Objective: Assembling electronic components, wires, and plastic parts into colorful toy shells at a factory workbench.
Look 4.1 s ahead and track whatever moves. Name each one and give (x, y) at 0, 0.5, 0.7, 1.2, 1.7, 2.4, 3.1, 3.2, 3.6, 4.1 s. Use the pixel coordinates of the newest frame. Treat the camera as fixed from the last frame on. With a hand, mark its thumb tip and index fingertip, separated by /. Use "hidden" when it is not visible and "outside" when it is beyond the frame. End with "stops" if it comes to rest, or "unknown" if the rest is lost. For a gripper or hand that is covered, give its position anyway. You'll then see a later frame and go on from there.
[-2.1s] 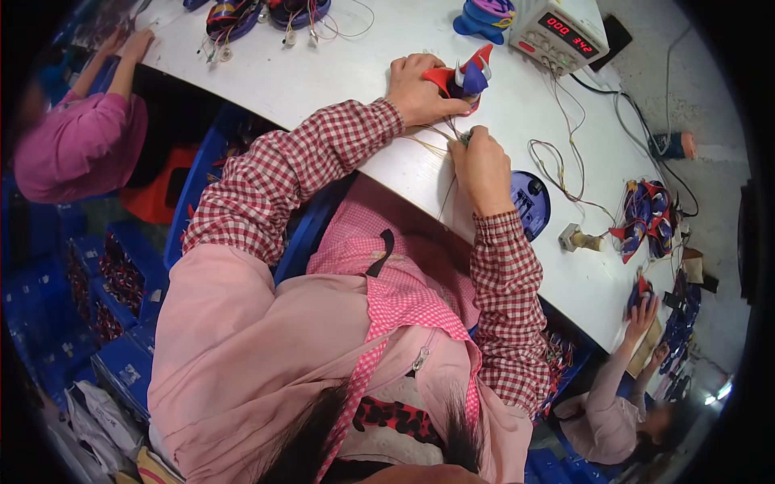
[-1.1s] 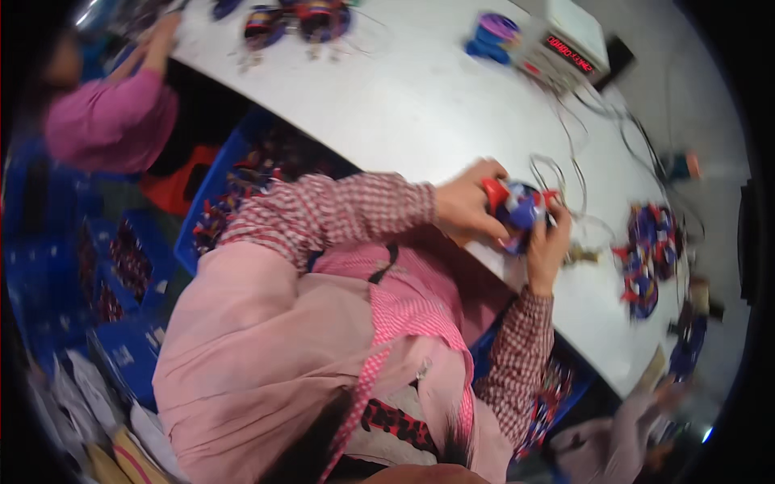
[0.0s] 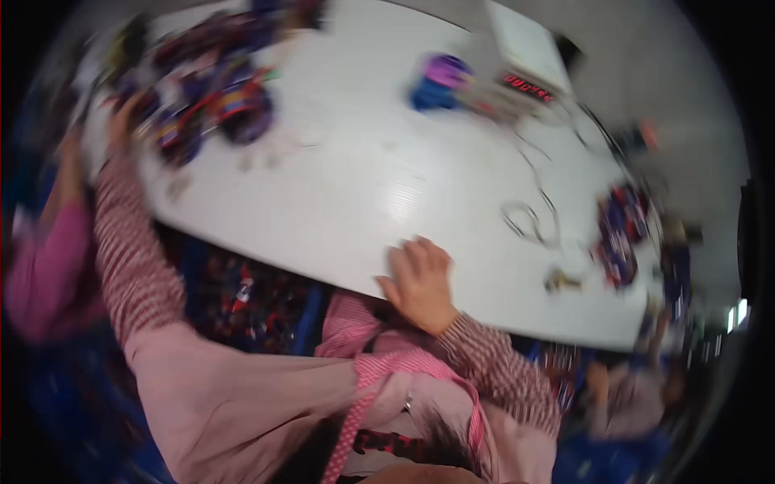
purple horned toy head with red collar: (618, 260) (618, 260) (618, 260) (618, 260) (620, 272) (663, 374) (439, 181) (445, 187) (453, 208) (453, 208)
round purple toy base: (621, 275) (621, 275) (621, 275) (621, 275) (622, 272) (649, 368) (491, 249) (494, 257) (493, 258) (495, 264)
wired test plug with cylindrical handle: (562, 281) (562, 281) (562, 281) (562, 281) (562, 281) (562, 281) (562, 281) (562, 281) (563, 276) (523, 271)
small circuit board with wire harness: hidden hidden hidden hidden hidden (631, 433) (465, 324) stops
left hand: (127, 98)/(131, 93) (142, 91)/(141, 83) (140, 88)/(137, 78) (603, 280)/(625, 257) (611, 287)/(625, 257) (645, 362)/(680, 354) (425, 179)/(452, 173) (435, 185)/(463, 179) (478, 237)/(481, 210) (483, 233)/(480, 218)
right hand: (383, 280)/(393, 251) (379, 278)/(393, 251) (391, 303)/(409, 280) (636, 271)/(643, 273) (636, 271)/(636, 272) (666, 353)/(667, 342) (515, 242)/(513, 239) (521, 261)/(528, 250) (566, 276)/(574, 270) (518, 277)/(527, 267)

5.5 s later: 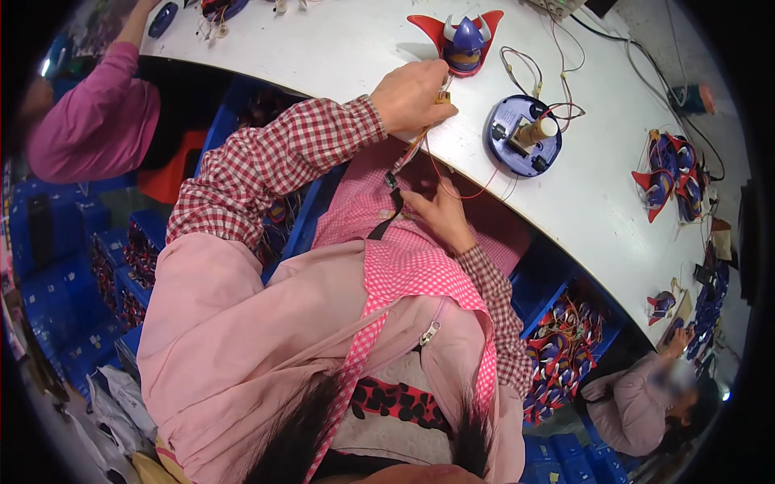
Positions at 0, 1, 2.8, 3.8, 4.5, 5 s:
small circuit board with wire harness: (441, 99) (412, 140) (466, 108) (483, 106) stops
left hand: (453, 102)/(438, 83) (445, 101)/(453, 84) (421, 136)/(430, 146) (436, 167)/(445, 168) (433, 165)/(441, 165) unknown
right hand: (406, 195)/(426, 166) (402, 168)/(397, 167) (449, 157)/(454, 147) (443, 187)/(448, 178) stops

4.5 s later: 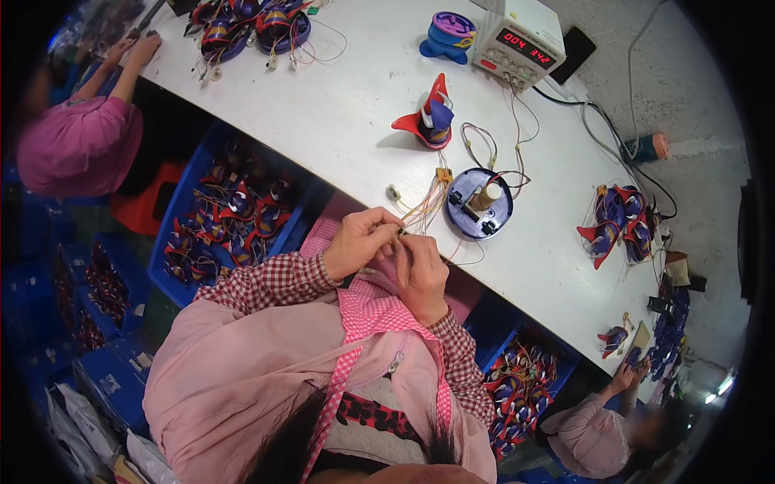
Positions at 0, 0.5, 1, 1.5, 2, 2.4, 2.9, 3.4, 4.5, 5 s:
purple horned toy head with red collar: (432, 117) (432, 117) (432, 117) (432, 117) (432, 117) (432, 117) (452, 109) (467, 149) (245, 63) (328, 3)
round purple toy base: (478, 203) (478, 203) (478, 203) (479, 197) (478, 207) (472, 200) (472, 200) (472, 200) (264, 75) (339, 12)
wired test plug with cylindrical handle: (483, 197) (483, 197) (483, 197) (487, 195) (545, 222) (540, 231) stops
small circuit board with wire harness: (443, 175) (442, 175) (441, 173) (441, 173) (441, 173) (441, 173) (443, 175) (500, 196) (248, 133) hidden
right hand: (401, 246)/(405, 238) (400, 245)/(404, 236) (419, 276)/(424, 259) (471, 190)/(492, 177) (543, 208)/(547, 211) (549, 221)/(555, 220) (445, 176)/(457, 174) (500, 195)/(509, 197) (425, 164)/(439, 153) (402, 173)/(408, 165)

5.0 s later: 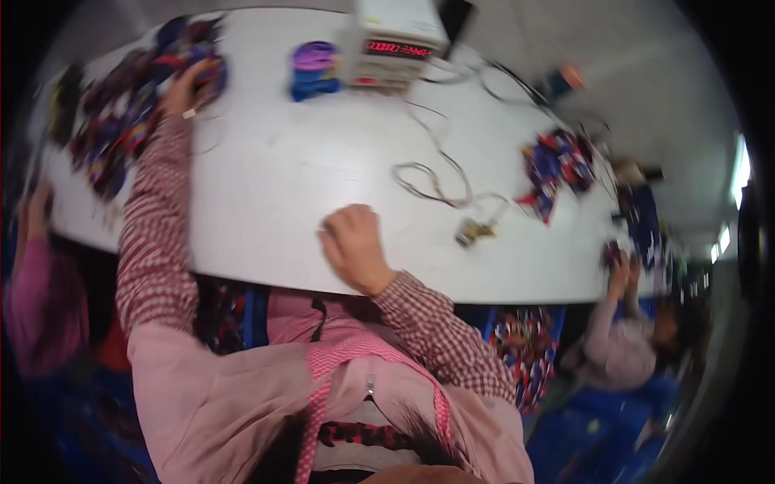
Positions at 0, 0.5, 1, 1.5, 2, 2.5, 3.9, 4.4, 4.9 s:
purple horned toy head with red collar: (197, 73) (197, 50) (206, 35) (206, 35) (206, 35) (206, 35) hidden hidden hidden
round purple toy base: (211, 80) (207, 66) (218, 60) (218, 60) (218, 60) hidden hidden hidden hidden
purple horned toy head with red collar: (540, 197) (540, 197) (540, 197) (524, 205) (539, 199) (618, 148) (304, 129) (306, 130) (307, 149)
round purple toy base: (541, 167) (541, 167) (541, 167) (542, 161) (574, 181) (613, 206) (413, 219) stops
wired test plug with cylindrical handle: (473, 231) (473, 231) (473, 231) (473, 231) (473, 231) (473, 231) (473, 231) (487, 229) (436, 221)
small circuit board with wire harness: hidden hidden hidden hidden hidden (597, 249) (313, 196) (312, 223) (312, 223)
left hand: (206, 65)/(210, 65) (200, 67)/(183, 75) (534, 206)/(539, 185) (540, 219)/(542, 176) (537, 219)/(556, 177) (666, 132)/(653, 131) (319, 117)/(294, 109) (286, 101)/(270, 117) (349, 196)/(332, 179)
right hand: (330, 235)/(332, 226) (340, 259)/(347, 244) (563, 175)/(562, 181) (552, 162)/(554, 164) (586, 187)/(591, 187) (626, 219)/(622, 217) (446, 246)/(454, 228) (485, 215)/(485, 212) (432, 216)/(433, 207)

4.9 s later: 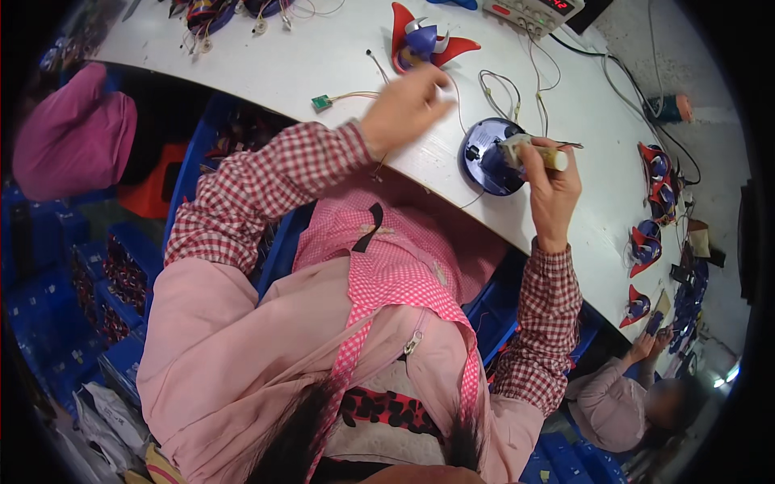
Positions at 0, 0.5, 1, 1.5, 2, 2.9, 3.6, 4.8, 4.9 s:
wired test plug with cylindrical handle: (534, 155) (493, 162) stops
small circuit board with wire harness: (403, 112) (403, 112) (403, 112) (401, 116) (400, 122) (412, 120) (433, 117) stops
left hand: (450, 99)/(436, 78) (469, 130)/(465, 117) (472, 135)/(468, 120) (312, 120)/(309, 94) (310, 118)/(307, 102) (317, 116)/(319, 108) (355, 147)/(360, 148) (382, 178)/(387, 170) (382, 178)/(387, 171)
right hand: (530, 150)/(533, 143) (484, 162)/(498, 146) (490, 158)/(500, 153) (413, 181)/(421, 159) (410, 112)/(421, 116) (365, 190)/(373, 186) (379, 187)/(382, 183) (392, 191)/(398, 188) (392, 191)/(398, 188)

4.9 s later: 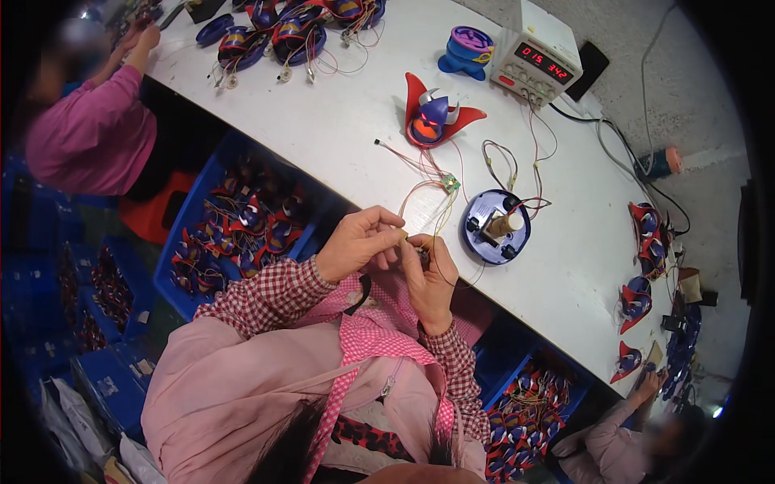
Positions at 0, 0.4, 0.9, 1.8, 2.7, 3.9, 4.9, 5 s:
purple horned toy head with red collar: (434, 119) (434, 119) (434, 119) (434, 119) (434, 119) (466, 173) (234, 15) (182, 16)
round purple toy base: (495, 227) (495, 227) (495, 227) (495, 227) (500, 226) (490, 236) (233, 37) (198, 5)
wired test plug with cylindrical handle: (503, 225) (503, 225) (503, 225) (503, 225) (564, 250) hidden hidden hidden
small circuit board with wire harness: (449, 183) (449, 182) (450, 182) (446, 182) (446, 182) (505, 215) (250, 80) (184, 62)
left hand: (398, 233)/(403, 228) (400, 234)/(403, 229) (400, 236)/(403, 229) (401, 224)/(406, 189) (476, 256)/(502, 188) (445, 199)/(480, 155) (238, 24)/outside outside

